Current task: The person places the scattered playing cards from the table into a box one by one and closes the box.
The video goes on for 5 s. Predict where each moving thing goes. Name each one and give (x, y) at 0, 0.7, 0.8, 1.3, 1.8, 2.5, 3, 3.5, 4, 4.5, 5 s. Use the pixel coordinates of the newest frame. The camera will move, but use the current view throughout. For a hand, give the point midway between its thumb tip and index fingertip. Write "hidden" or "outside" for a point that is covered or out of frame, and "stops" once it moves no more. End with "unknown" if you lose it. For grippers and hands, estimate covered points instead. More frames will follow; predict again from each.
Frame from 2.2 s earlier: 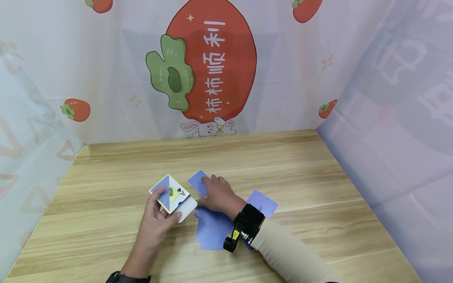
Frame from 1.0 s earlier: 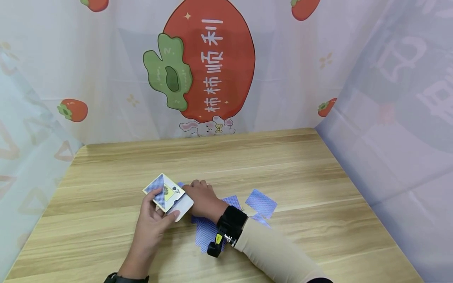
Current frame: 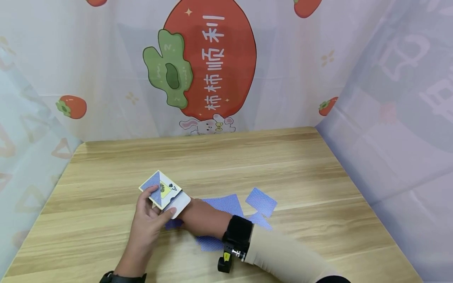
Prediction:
blue-backed playing card: (174, 222) (187, 232) (188, 233) (192, 246) (209, 253) (195, 219) (193, 214) (192, 211) (193, 207) (186, 204) (181, 203)
blue-backed playing card: (213, 240) (222, 244) (222, 244) (225, 246) stops
right hand: (170, 219) (188, 233) (188, 234) (192, 246) (204, 251) (195, 216) (193, 210) (193, 205) (194, 203) (193, 198) (188, 197)

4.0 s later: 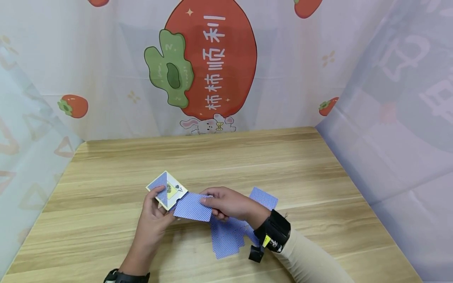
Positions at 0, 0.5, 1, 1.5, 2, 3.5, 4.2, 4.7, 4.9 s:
blue-backed playing card: (194, 207) (187, 204) (182, 203) (179, 202) hidden hidden hidden hidden hidden
blue-backed playing card: hidden hidden hidden hidden hidden (225, 220) (219, 211) (237, 197) (241, 196)
blue-backed playing card: (227, 245) (227, 245) (227, 245) (227, 245) (227, 245) (227, 245) (224, 236) stops
blue-backed playing card: hidden hidden hidden hidden hidden (231, 208) (235, 200) (242, 195) (245, 193)
blue-backed playing card: (218, 212) (218, 212) (218, 212) (218, 212) (218, 212) (218, 212) (223, 204) (229, 199) (232, 196)
right hand: (195, 203) (194, 198) (189, 198) (184, 197) (197, 189) (228, 222) (218, 206) (233, 198) (238, 197)

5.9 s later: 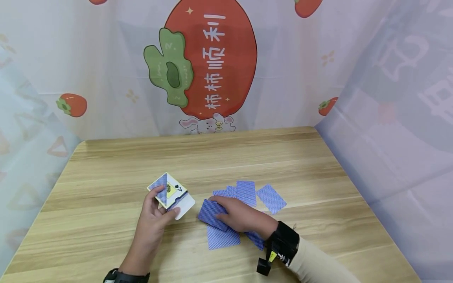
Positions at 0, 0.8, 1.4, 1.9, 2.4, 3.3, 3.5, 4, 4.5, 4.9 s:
playing card box: (168, 191) (169, 191) (170, 191) (170, 191) (170, 191) (177, 194) (163, 189) (145, 186) stops
blue-backed playing card: (214, 215) (198, 218) (193, 213) (191, 212) (184, 206) hidden hidden hidden hidden hidden
left hand: (166, 199) (167, 198) (168, 200) (168, 199) (168, 200) (174, 201) (162, 197) (144, 193) stops
right hand: (208, 209) (193, 209) (191, 207) (191, 206) (188, 202) (192, 196) (198, 193) (206, 196) (226, 189) (252, 186)

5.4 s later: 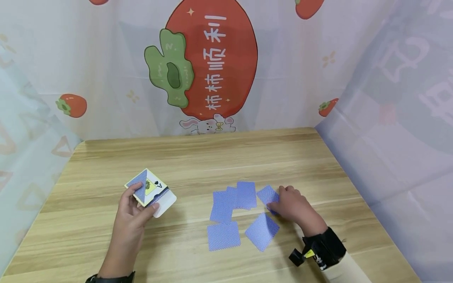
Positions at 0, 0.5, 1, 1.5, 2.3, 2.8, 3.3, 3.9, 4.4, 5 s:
playing card box: (147, 187) (150, 188) (151, 189) (152, 190) (155, 193) (156, 194) (159, 194) (163, 195) (166, 196) (169, 196)
blue-backed playing card: (271, 200) (269, 199) (267, 200) (266, 200) (263, 202) (239, 207) (212, 213) (191, 229) (187, 231) (189, 221)
left hand: (145, 195) (148, 195) (150, 196) (150, 198) (153, 201) (155, 202) (158, 202) (162, 203) (165, 204) (166, 206)
right hand: (273, 199) (267, 202) (264, 200) (264, 201) (257, 201) (233, 200) (209, 204) (190, 218) (187, 222) (189, 212)

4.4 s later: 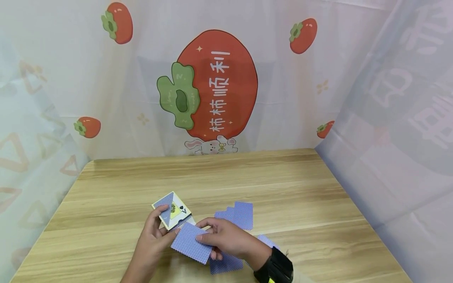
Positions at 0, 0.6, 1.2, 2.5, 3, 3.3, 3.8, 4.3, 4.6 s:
blue-backed playing card: (193, 243) (194, 233) (189, 232) (183, 222) (182, 221) hidden hidden hidden hidden
left hand: (170, 219) (172, 220) (169, 219) (176, 221) (178, 224) (177, 224) (174, 223) (169, 220) (168, 220)
right hand: (191, 236) (193, 226) (192, 224) (190, 221) (189, 221) (192, 223) (227, 229) (257, 239) (271, 241)

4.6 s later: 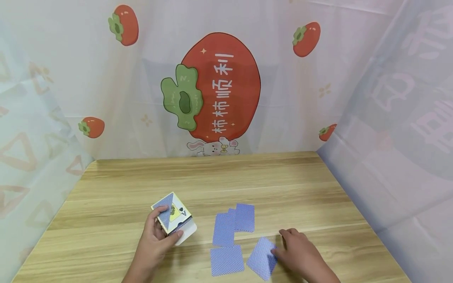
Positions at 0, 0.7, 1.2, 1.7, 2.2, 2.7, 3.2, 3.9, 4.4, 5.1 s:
blue-backed playing card: (224, 230) (224, 230) (224, 230) (216, 226) (210, 227) (199, 230) (177, 257) (204, 251) (201, 250) (199, 266)
blue-backed playing card: (227, 260) (227, 260) (226, 260) (215, 261) (205, 262) (200, 265) (195, 272) (231, 258) (244, 246) (243, 246)
blue-backed playing card: (263, 259) (261, 259) (257, 263) (255, 265) (260, 259) stops
blue-backed playing card: (245, 218) (245, 218) (245, 218) (238, 214) (232, 212) (228, 213) stops
blue-backed playing card: (232, 219) (232, 219) (232, 219) (228, 215) (221, 214) (217, 215) stops
right hand: (272, 243) (253, 241) (240, 244) (228, 243) (215, 239) (194, 242) (180, 262) (212, 249) (195, 256) (190, 271)

